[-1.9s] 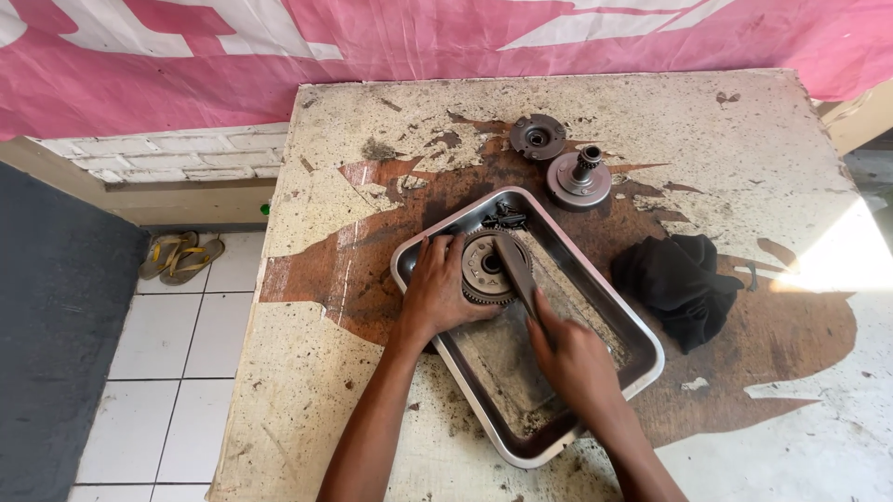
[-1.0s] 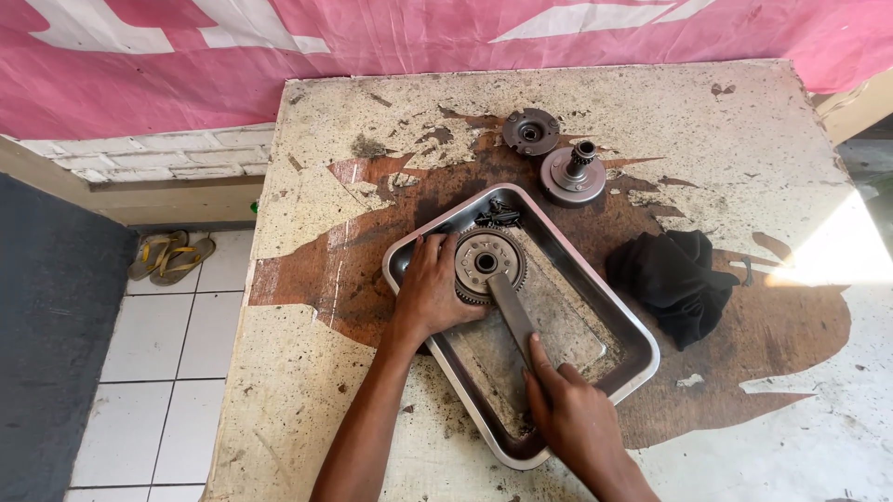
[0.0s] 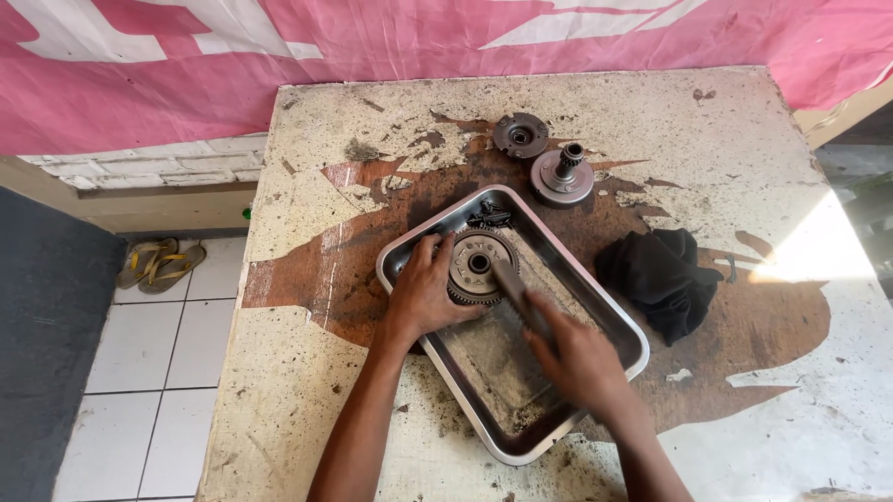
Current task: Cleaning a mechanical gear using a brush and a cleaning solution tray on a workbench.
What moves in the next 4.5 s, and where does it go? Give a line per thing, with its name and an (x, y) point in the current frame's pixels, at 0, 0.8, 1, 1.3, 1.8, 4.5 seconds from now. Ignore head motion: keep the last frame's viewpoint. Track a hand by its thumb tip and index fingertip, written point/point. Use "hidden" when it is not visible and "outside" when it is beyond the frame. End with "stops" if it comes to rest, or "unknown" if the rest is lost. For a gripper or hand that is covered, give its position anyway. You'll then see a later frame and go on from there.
wooden-handled wire brush: (539, 323) (520, 305) (527, 325) (504, 270) (525, 337) (521, 316)
left hand: (480, 310)/(453, 236) (490, 308)/(455, 235) (489, 309)/(457, 234) (490, 308)/(455, 236) (491, 312)/(455, 225) outside/(606, 494)
right hand: (528, 339)/(531, 291) (506, 318)/(507, 275) (518, 345)/(516, 296) (496, 287)/(491, 237) (523, 360)/(525, 299) (515, 338)/(516, 283)

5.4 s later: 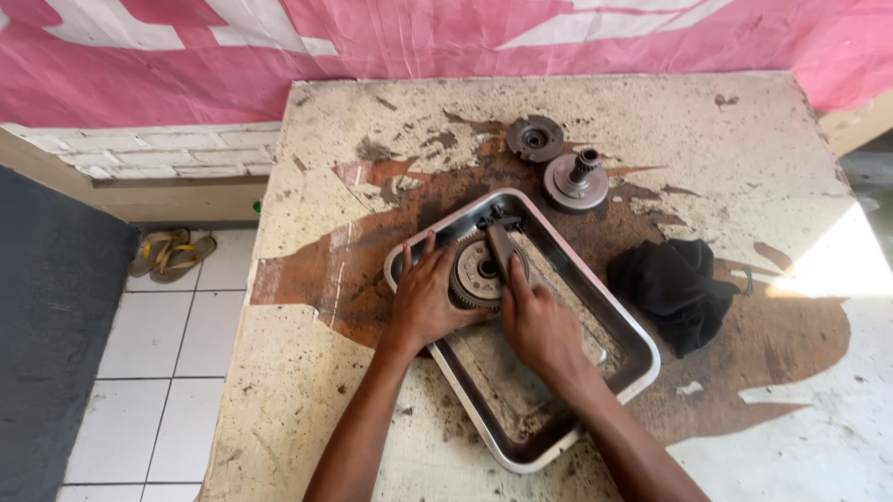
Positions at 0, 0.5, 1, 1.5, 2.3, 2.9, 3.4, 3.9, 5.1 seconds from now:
wooden-handled wire brush: (518, 290) (527, 353) (515, 291) (526, 347) (527, 364) (513, 293) (516, 334) (519, 339) (511, 333)
right hand: (504, 290)/(517, 257) (517, 357)/(530, 315) (502, 295)/(509, 253) (518, 354)/(523, 311) (513, 372)/(529, 321) (500, 292)/(513, 250) (507, 334)/(519, 290) (518, 357)/(523, 298) (503, 345)/(518, 288)

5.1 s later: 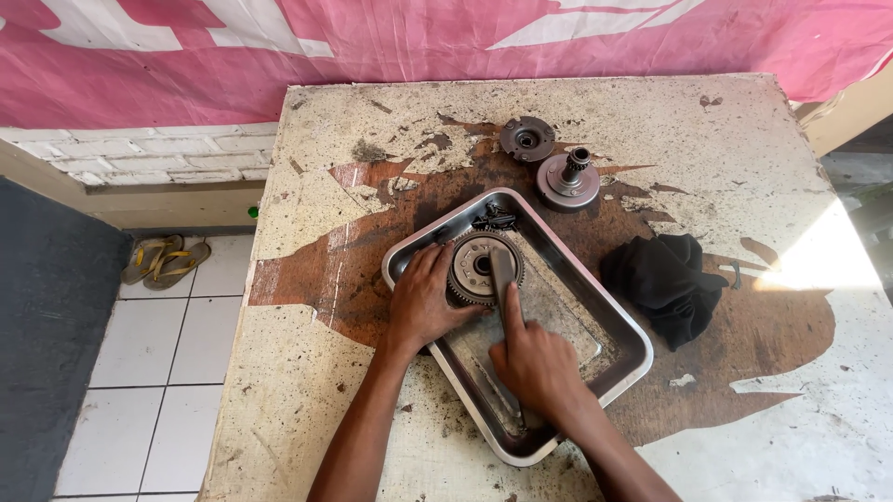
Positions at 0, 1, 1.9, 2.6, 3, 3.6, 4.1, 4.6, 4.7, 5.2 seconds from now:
wooden-handled wire brush: (509, 328) (506, 282) (511, 284) (512, 298) (513, 331) (502, 280) (512, 329) (511, 333) (514, 345) (507, 311)
left hand: (489, 311)/(447, 241) (483, 313)/(449, 247) (478, 319)/(448, 247) (477, 320)/(453, 242) (478, 315)/(452, 247) (480, 309)/(455, 248) (482, 311)/(457, 247) (483, 309)/(467, 259) (480, 308)/(466, 265) (477, 308)/(450, 277)
right hand: (501, 339)/(515, 284) (493, 298)/(503, 244) (499, 302)/(509, 246) (505, 315)/(514, 258) (511, 351)/(515, 289) (492, 298)/(500, 243) (510, 349)/(512, 289) (505, 352)/(519, 289) (506, 366)/(522, 302) (503, 331)/(511, 271)

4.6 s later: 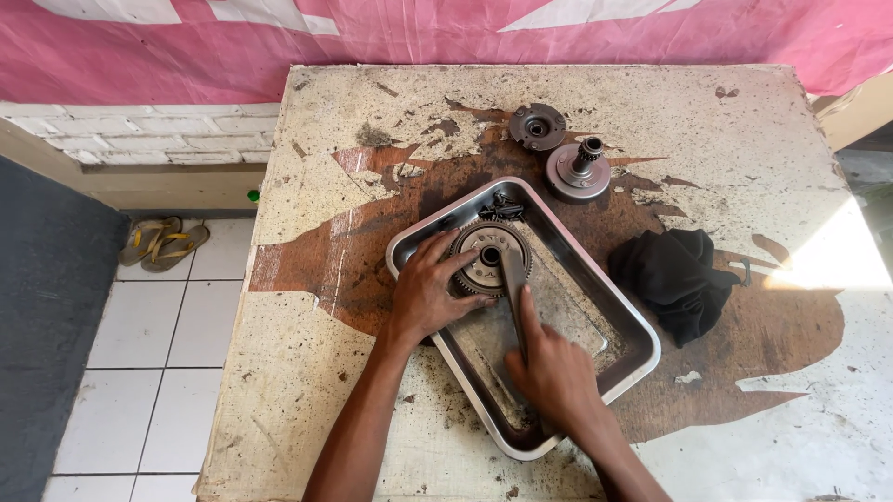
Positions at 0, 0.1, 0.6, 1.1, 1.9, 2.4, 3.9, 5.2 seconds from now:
wooden-handled wire brush: (522, 328) (524, 340) (518, 306) (515, 286) (511, 273) (512, 344) (517, 335) (518, 302)
left hand: (492, 303)/(477, 251) (489, 301)/(476, 257) (486, 301)/(460, 269) (488, 300)/(463, 270) (487, 300)/(469, 257) (482, 300)/(470, 258) (478, 296)/(481, 258) (484, 296)/(482, 257)
right hand: (515, 347)/(531, 284) (515, 362)/(533, 296) (514, 326)/(523, 265) (500, 306)/(515, 246) (492, 290)/(508, 233) (505, 372)/(516, 303) (513, 364)/(517, 292) (512, 325)/(520, 262)

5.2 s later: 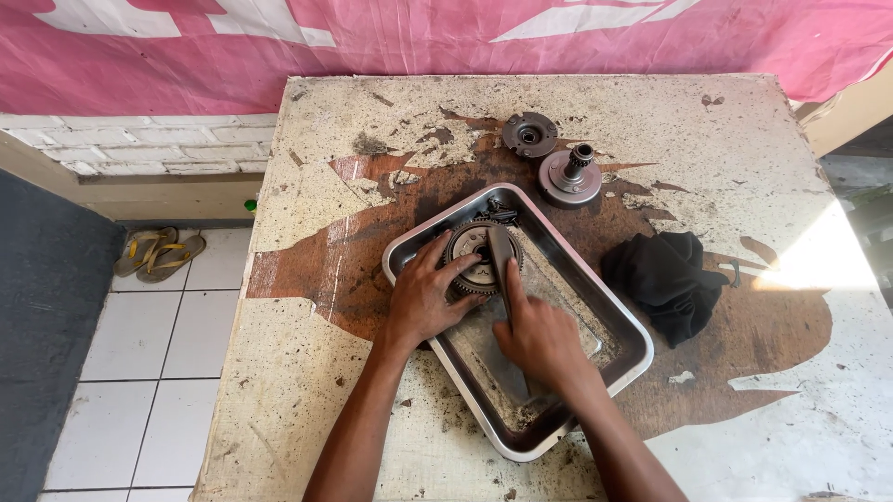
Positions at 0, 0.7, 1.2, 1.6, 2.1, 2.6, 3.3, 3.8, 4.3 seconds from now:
wooden-handled wire brush: (512, 303) (515, 278) (569, 335) (537, 351) (513, 282) (529, 338) (530, 332) (521, 296) (534, 342)
left hand: (479, 297)/(476, 259) (482, 298)/(478, 256) (490, 312)/(479, 261) (494, 320)/(482, 258) (486, 316)/(468, 245) stops
right hand: (507, 325)/(514, 263) (504, 303)/(514, 243) (562, 360)/(570, 314) (541, 395)/(547, 341) (508, 309)/(516, 276) (529, 365)/(530, 335) (518, 329)/(518, 281) (495, 272)/(502, 241) (513, 320)/(517, 275)

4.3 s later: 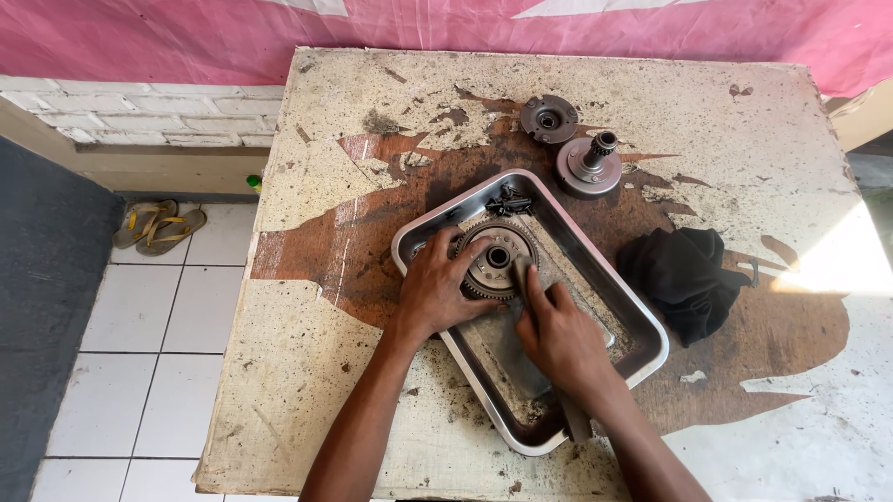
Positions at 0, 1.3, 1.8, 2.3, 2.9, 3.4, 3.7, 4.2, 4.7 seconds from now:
wooden-handled wire brush: (547, 339) (569, 303) (590, 265) (587, 262) (589, 265) (606, 257) (579, 284) (595, 295) (599, 283)
right hand: (526, 315)/(532, 269) (513, 259)/(512, 233) (525, 279)/(506, 259) (520, 282)/(502, 269) (520, 285)/(505, 274) (532, 256)/(526, 246) (509, 293)/(491, 285) (526, 282)/(502, 262) (529, 261)/(525, 250)

